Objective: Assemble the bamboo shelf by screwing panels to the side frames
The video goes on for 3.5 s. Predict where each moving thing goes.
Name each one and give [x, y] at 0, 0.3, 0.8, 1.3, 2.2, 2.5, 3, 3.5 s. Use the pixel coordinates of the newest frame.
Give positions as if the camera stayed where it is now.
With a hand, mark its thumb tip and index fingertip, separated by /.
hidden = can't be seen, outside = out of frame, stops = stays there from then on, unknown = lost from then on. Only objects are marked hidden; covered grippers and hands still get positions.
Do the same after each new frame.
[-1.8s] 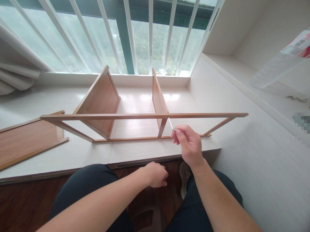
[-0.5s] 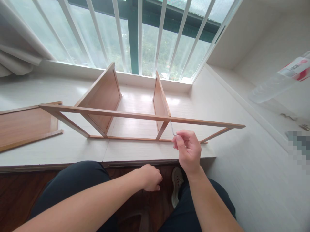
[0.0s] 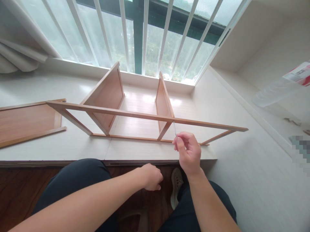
right hand: [178, 139]/[177, 137] [176, 140]/[175, 138] [171, 139]/[171, 139] [168, 138]/[166, 138] [174, 140]/[172, 143] [175, 140]/[173, 143] [177, 138]/[175, 141] [172, 139]/[170, 141]

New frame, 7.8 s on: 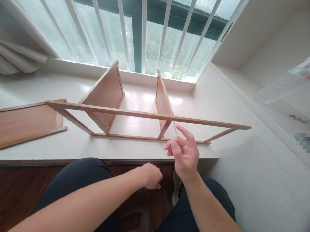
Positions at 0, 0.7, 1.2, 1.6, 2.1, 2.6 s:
right hand: [173, 143]/[177, 127] [179, 133]/[176, 138] [181, 133]/[178, 137] [181, 134]/[178, 137] [181, 135]/[179, 135] [179, 134]/[176, 137]

